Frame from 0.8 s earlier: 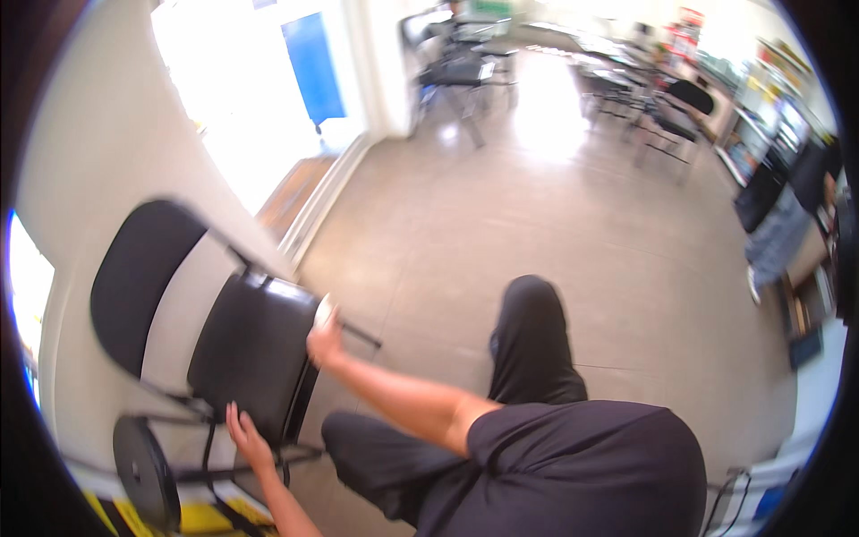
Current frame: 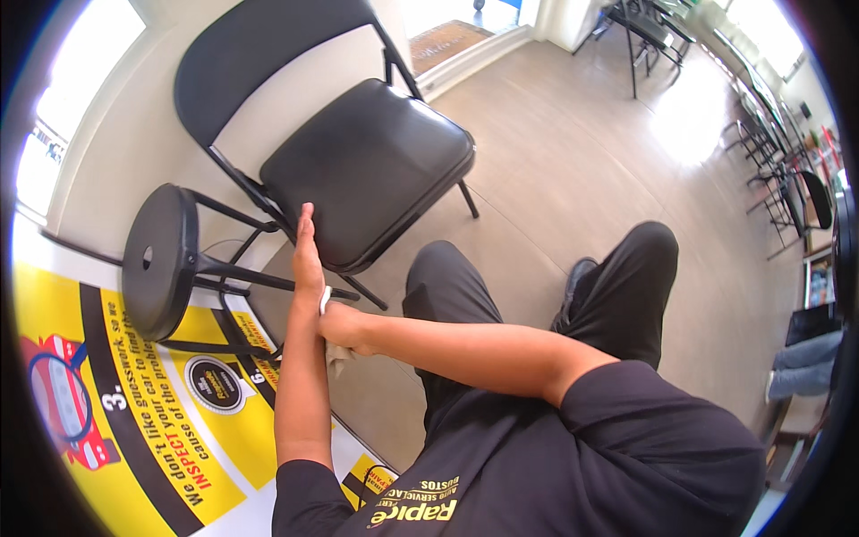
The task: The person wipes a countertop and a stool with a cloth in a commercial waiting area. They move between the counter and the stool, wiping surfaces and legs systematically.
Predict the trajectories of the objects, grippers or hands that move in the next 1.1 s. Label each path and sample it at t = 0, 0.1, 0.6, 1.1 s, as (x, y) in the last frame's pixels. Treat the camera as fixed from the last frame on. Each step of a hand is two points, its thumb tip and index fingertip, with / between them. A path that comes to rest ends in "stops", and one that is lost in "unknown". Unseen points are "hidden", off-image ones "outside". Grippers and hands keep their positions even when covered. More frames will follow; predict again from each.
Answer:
white cloth: (330, 329) (333, 317) (317, 306) (328, 287)
left hand: (304, 222)/(311, 205) (295, 228)/(304, 211) (299, 305)/(298, 289) (310, 274)/(305, 273)
right hand: (319, 321)/(314, 307) (341, 318)/(328, 318) (368, 283)/(346, 276) (391, 205)/(396, 177)

